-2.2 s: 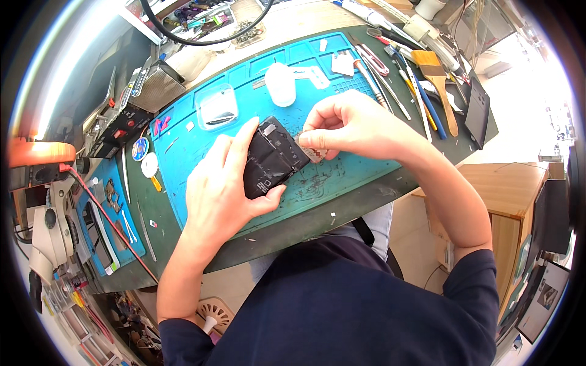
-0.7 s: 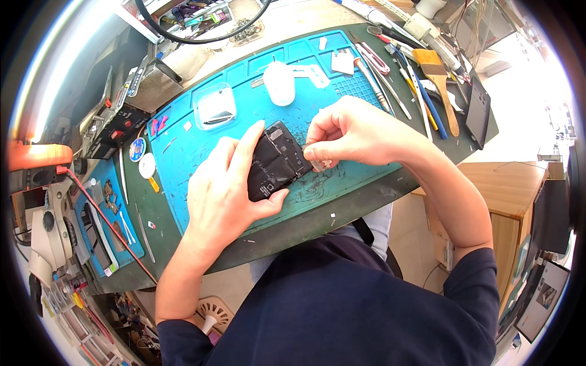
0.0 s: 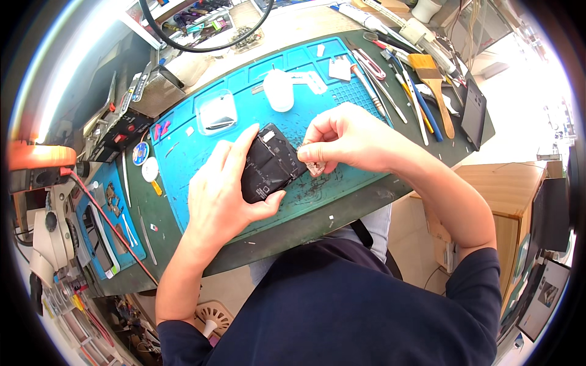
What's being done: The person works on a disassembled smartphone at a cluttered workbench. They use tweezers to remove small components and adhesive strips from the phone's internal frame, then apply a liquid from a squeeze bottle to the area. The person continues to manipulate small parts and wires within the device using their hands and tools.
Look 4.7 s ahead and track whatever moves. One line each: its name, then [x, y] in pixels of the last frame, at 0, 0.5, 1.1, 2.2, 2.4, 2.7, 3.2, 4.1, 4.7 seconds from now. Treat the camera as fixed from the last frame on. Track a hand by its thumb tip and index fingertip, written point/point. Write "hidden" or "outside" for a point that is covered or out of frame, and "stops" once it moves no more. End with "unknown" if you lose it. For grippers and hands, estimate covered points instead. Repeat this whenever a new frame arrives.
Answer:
black opened smartphone: [255, 176] [253, 177] [256, 177] [245, 170] [233, 168] [235, 176] [247, 193] stops
double-edge razor blade: [313, 164] [312, 163] [314, 163] [301, 150] [307, 144] [314, 136] [302, 153] [310, 141] [310, 142]
left hand: [271, 195]/[255, 125] [270, 193]/[251, 125] [273, 195]/[256, 125] [264, 183]/[234, 120] [264, 178]/[216, 115] [268, 190]/[233, 124] [263, 178]/[268, 155] [262, 174]/[275, 161] [261, 176]/[281, 162]
right hand: [298, 156]/[308, 162] [296, 156]/[301, 156] [298, 157]/[304, 157] [291, 141]/[291, 141] [297, 138]/[300, 130] [306, 141]/[308, 126] [307, 159]/[311, 154] [311, 147]/[313, 139] [313, 148]/[316, 141]

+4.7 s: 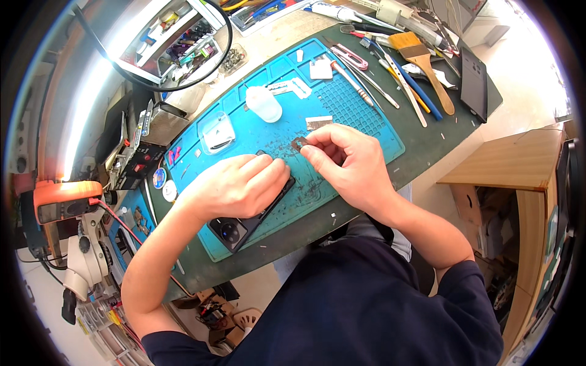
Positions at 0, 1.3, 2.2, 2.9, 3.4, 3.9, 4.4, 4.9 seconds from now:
double-edge razor blade: [302, 145] [303, 143] [305, 144] [285, 155] [290, 154] stops
left hand: [265, 185]/[280, 169] [265, 158]/[268, 151] [214, 147]/[215, 136] [279, 221]/[257, 179] stops
right hand: [305, 151]/[309, 144] [306, 150]/[309, 144] [308, 152]/[310, 145] [281, 154]/[294, 154] [287, 155]/[300, 158] stops

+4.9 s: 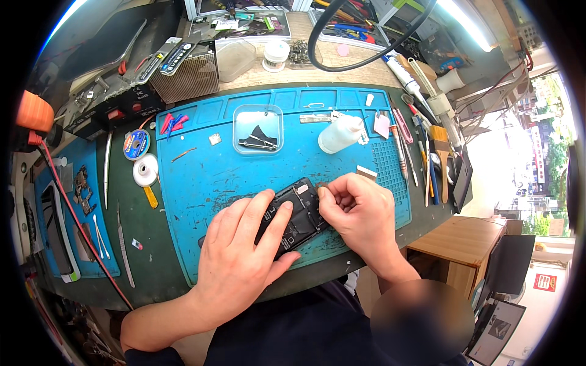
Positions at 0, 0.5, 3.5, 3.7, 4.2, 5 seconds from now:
black opened smartphone: [270, 225] [270, 225] [272, 225] [271, 225] [268, 228] [267, 247]
translucent squeeze bottle: [341, 134] [341, 134] [341, 134] [341, 134] [341, 134] [362, 180]
right hand: [320, 192]/[332, 197] [318, 191]/[333, 198] [318, 187]/[330, 193] [317, 187]/[330, 194] [310, 185]/[325, 193] [349, 191]/[358, 154]

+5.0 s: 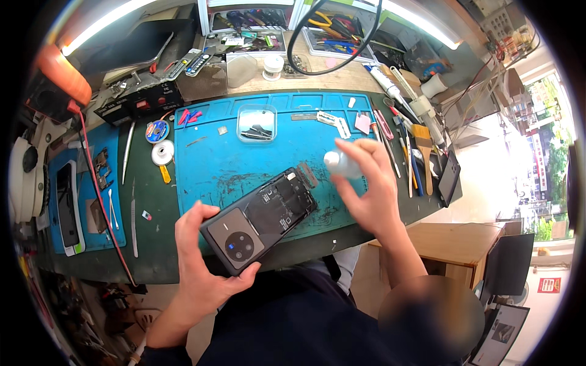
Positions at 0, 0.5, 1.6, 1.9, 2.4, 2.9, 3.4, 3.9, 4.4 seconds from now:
translucent squeeze bottle: [343, 164] [341, 183] [315, 124] stops
left hand: [253, 266]/[201, 200] [288, 294]/[181, 214] [252, 269]/[205, 220] [265, 271]/[225, 216] [275, 255]/[255, 205] [276, 253]/[253, 206] [275, 251]/[253, 205] [274, 250]/[252, 202] [273, 251]/[249, 201]
right hand: [335, 178]/[340, 143] [342, 198]/[335, 173] [310, 138]/[325, 110] [305, 181]/[314, 177] [303, 185]/[312, 189] [304, 182]/[313, 187] [302, 182]/[313, 188] stops

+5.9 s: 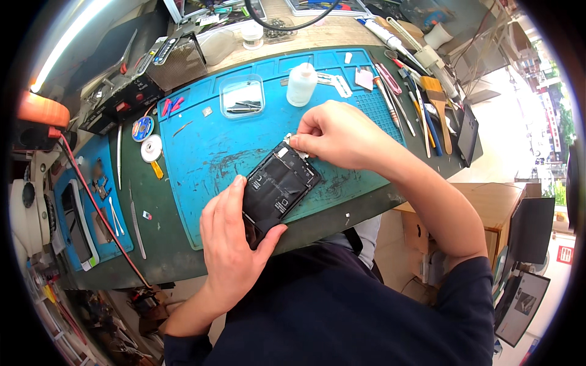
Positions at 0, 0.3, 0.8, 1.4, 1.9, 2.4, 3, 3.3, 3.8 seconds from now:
double-edge razor blade: [297, 146] [295, 146] [287, 145] [289, 148] [290, 148] [300, 134] [300, 130] [302, 127] [303, 126]
left hand: [277, 227]/[240, 178] [261, 198]/[250, 165] [276, 149]/[277, 138] [272, 150]/[282, 121] [273, 149]/[290, 105] [252, 122]/[266, 92] [230, 93]/[241, 74] [272, 154]/[279, 138] [265, 156]/[271, 149]
right hand: [293, 144]/[310, 147] [290, 142]/[310, 146] [288, 138]/[305, 144] [291, 148]/[292, 143] [292, 146]/[297, 144] [304, 136]/[305, 139] [307, 131]/[304, 138] stops

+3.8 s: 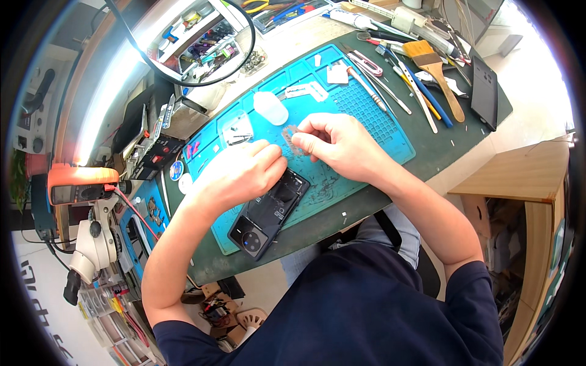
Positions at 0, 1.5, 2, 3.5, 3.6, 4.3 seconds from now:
double-edge razor blade: [293, 139] hidden [322, 137] stops
left hand: [269, 173]/[270, 167] [266, 163]/[267, 158] [266, 164]/[269, 151] [280, 188]/[283, 177] [280, 187]/[282, 176] [300, 183]/[299, 176]
right hand: [295, 141]/[298, 145] [308, 150]/[310, 134] [283, 158]/[287, 154] [230, 130]/[232, 126] [227, 127]/[230, 123] [302, 111]/[311, 107]

